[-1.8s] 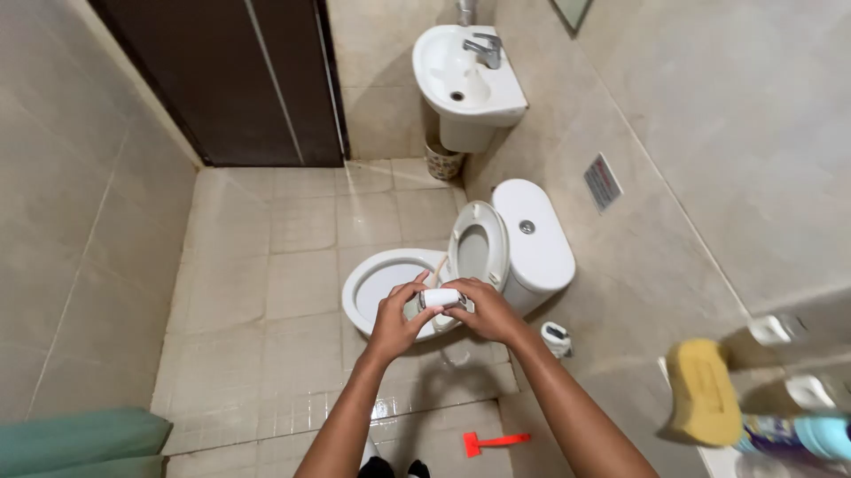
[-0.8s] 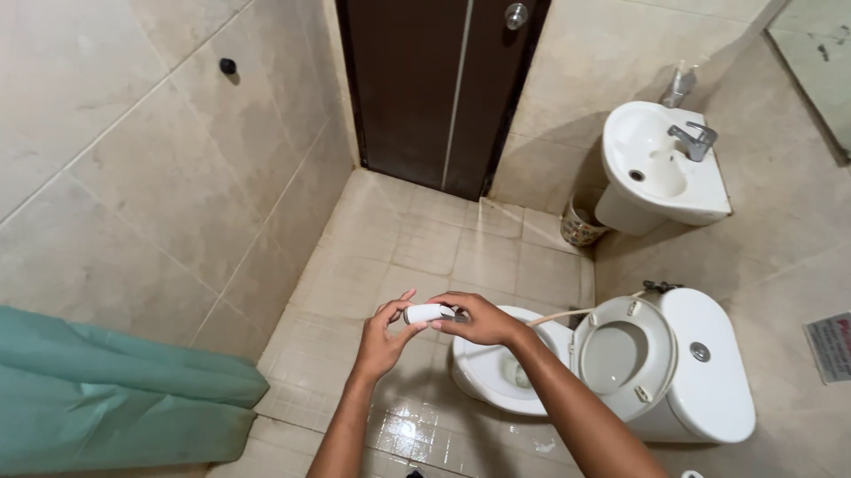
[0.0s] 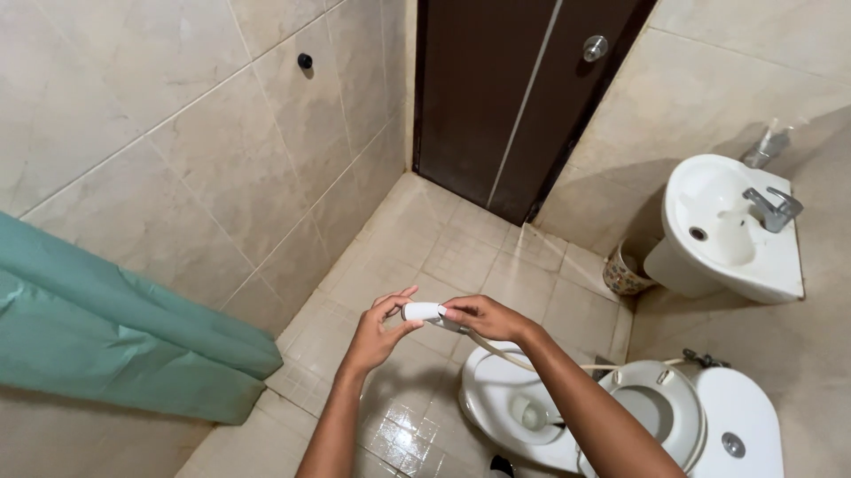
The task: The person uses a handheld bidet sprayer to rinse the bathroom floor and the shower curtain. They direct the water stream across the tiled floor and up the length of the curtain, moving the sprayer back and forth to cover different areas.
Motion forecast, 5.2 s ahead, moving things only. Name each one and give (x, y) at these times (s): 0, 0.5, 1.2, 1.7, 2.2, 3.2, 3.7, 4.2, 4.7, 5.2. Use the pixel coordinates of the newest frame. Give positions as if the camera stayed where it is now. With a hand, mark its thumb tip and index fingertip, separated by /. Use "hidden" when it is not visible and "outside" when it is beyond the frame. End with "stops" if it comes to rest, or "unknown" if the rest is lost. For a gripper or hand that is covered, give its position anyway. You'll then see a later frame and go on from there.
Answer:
white handheld bidet sprayer with hose: (425, 312) (452, 294) (453, 290) (443, 290) (431, 297) (392, 308) (375, 310) (385, 309) (404, 301) (423, 293)
left hand: (421, 324)/(416, 306) (444, 302)/(439, 282) (458, 306)/(441, 268) (451, 307)/(425, 275) (440, 313)/(412, 282) (403, 317)/(366, 290) (388, 319)/(353, 289) (397, 324)/(361, 292) (414, 318)/(379, 289) (430, 319)/(419, 279)
right hand: (446, 314)/(436, 315) (471, 294)/(449, 305) (455, 315)/(435, 289) (454, 319)/(428, 285) (446, 325)/(416, 288) (411, 336)/(386, 305) (389, 335)/(388, 312) (403, 338)/(397, 312) (422, 330)/(417, 303) (438, 320)/(425, 291)

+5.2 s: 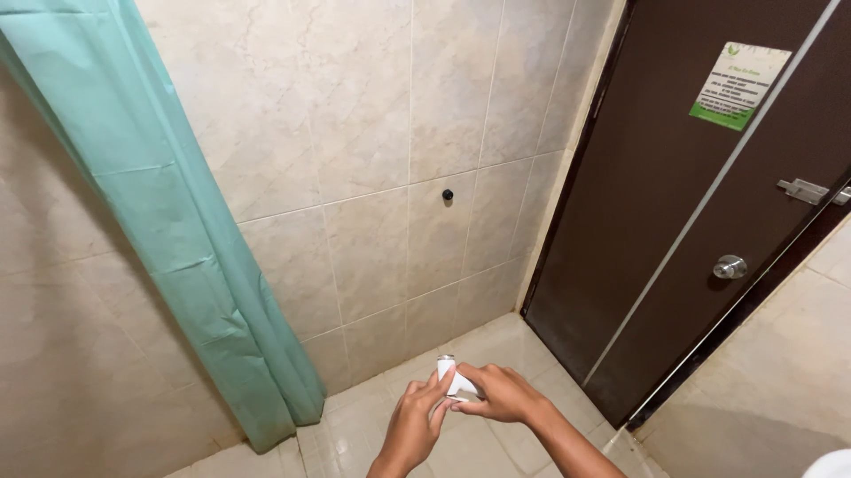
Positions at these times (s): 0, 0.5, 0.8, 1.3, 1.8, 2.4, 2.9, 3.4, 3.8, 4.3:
white handheld bidet sprayer with hose: (452, 380) (458, 379) (460, 378) (468, 378) (479, 371) (491, 372) (495, 374) (496, 373) (498, 372) (503, 364)
left hand: (448, 405)/(453, 365) (455, 404)/(458, 364) (458, 404)/(459, 363) (462, 402)/(467, 364) (472, 393)/(477, 355) (484, 394)/(492, 355) (490, 397)/(496, 358) (489, 397)/(496, 359) (490, 394)/(497, 356) (497, 385)/(503, 348)
right hand: (453, 409)/(456, 381) (461, 405)/(463, 382) (467, 402)/(465, 380) (467, 409)/(470, 379) (477, 400)/(481, 373) (489, 399)/(494, 372) (496, 397)/(497, 374) (494, 403)/(498, 375) (495, 401)/(497, 371) (502, 386)/(505, 363)

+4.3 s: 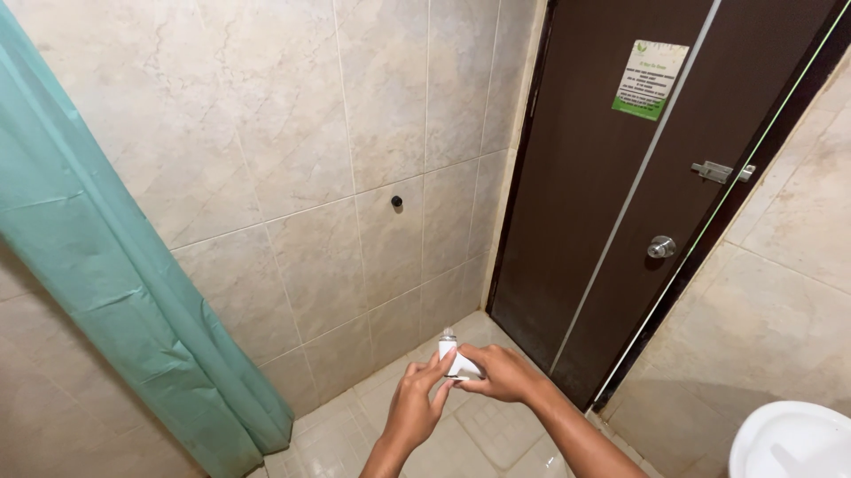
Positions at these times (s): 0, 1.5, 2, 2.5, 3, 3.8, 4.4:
white handheld bidet sprayer with hose: (456, 362) (470, 356) (478, 354) (468, 353) (462, 350) (457, 353) (439, 363)
left hand: (451, 385)/(454, 347) (465, 378)/(469, 339) (473, 375)/(479, 337) (464, 377)/(468, 339) (457, 374)/(462, 337) (453, 378)/(455, 339) (435, 388)/(436, 351)
right hand: (456, 385)/(459, 362) (470, 377)/(473, 356) (476, 376)/(481, 356) (472, 375)/(472, 352) (467, 370)/(469, 348) (462, 373)/(463, 349) (447, 382)/(447, 361)

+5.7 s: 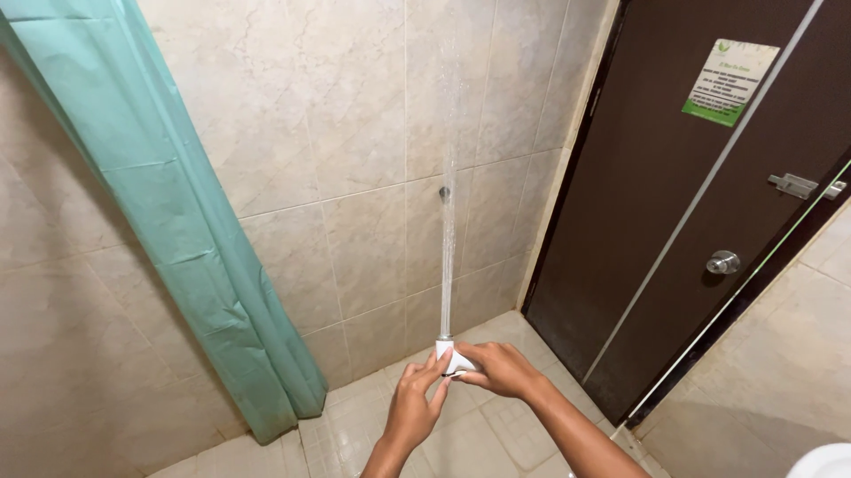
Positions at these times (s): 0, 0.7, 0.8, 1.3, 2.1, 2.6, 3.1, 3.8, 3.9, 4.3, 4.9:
white handheld bidet sprayer with hose: (451, 358) (440, 367) (440, 368) (434, 380) (428, 392) (422, 387) (422, 376) (423, 373) (424, 372) (423, 374) (409, 390)
left hand: (448, 383)/(449, 348) (438, 391)/(437, 357) (438, 393)/(436, 359) (435, 406)/(430, 370) (427, 419)/(422, 381) (417, 415)/(416, 379) (417, 405)/(417, 370) (417, 403)/(419, 369) (419, 402)/(419, 367) (421, 405)/(421, 369) (411, 424)/(407, 387)
right hand: (460, 379)/(455, 355) (449, 386)/(444, 362) (448, 389)/(442, 365) (440, 405)/(437, 381) (433, 419)/(431, 396) (423, 416)/(425, 389) (432, 398)/(429, 370) (436, 394)/(432, 368) (434, 392)/(436, 369) (436, 393)/(432, 367) (426, 411)/(416, 384)

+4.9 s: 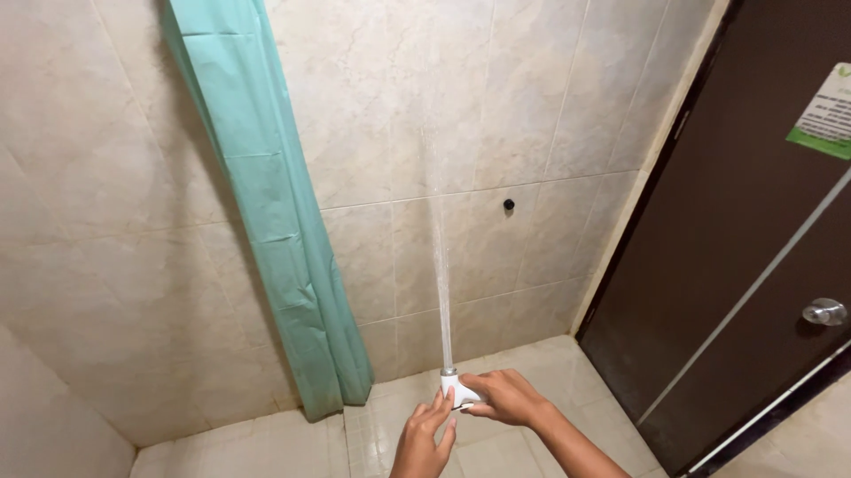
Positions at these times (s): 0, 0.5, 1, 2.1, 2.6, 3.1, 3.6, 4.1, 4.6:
white handheld bidet sprayer with hose: (455, 390) (442, 398) (431, 400) (439, 402) (463, 395) (476, 398) (464, 405) (441, 410) (420, 413)
left hand: (453, 424)/(453, 387) (443, 435)/(441, 396) (433, 436)/(429, 397) (440, 442)/(435, 401) (461, 433)/(458, 391) (472, 434)/(470, 393) (461, 441)/(458, 402) (442, 446)/(436, 407) (424, 448)/(416, 410)
right hand: (469, 413)/(462, 386) (458, 416)/(455, 394) (446, 419)/(438, 394) (453, 421)/(448, 398) (474, 416)/(465, 387) (484, 422)/(478, 396) (474, 427)/(467, 400) (455, 431)/(449, 406) (436, 430)/(431, 407)

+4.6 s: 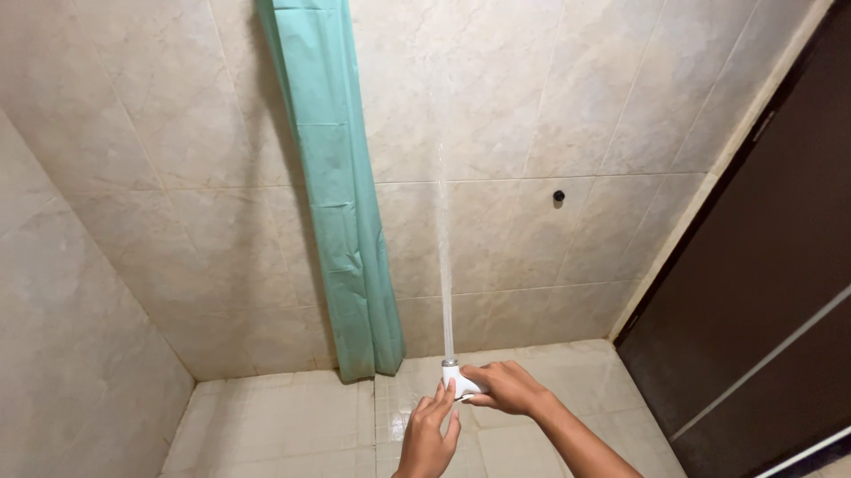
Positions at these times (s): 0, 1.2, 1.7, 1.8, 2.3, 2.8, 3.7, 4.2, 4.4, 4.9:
white handheld bidet sprayer with hose: (456, 382) (504, 362) (519, 361) (524, 362) (542, 366) (532, 370) (560, 367) (576, 373) (576, 374) (566, 383)
left hand: (456, 415)/(452, 379) (499, 396)/(499, 358) (510, 393)/(514, 357) (516, 395)/(519, 359) (532, 400)/(538, 360) (524, 403)/(528, 364) (551, 401)/(555, 362) (565, 404)/(572, 365) (565, 404)/(570, 365) (558, 408)/(561, 370)
right hand: (470, 401)/(467, 379) (509, 384)/(511, 361) (518, 384)/(524, 366) (524, 384)/(529, 365) (540, 389)/(547, 370) (532, 392)/(540, 375) (558, 390)/(567, 375) (570, 397)/(578, 380) (570, 397)/(574, 380) (557, 401)/(558, 392)

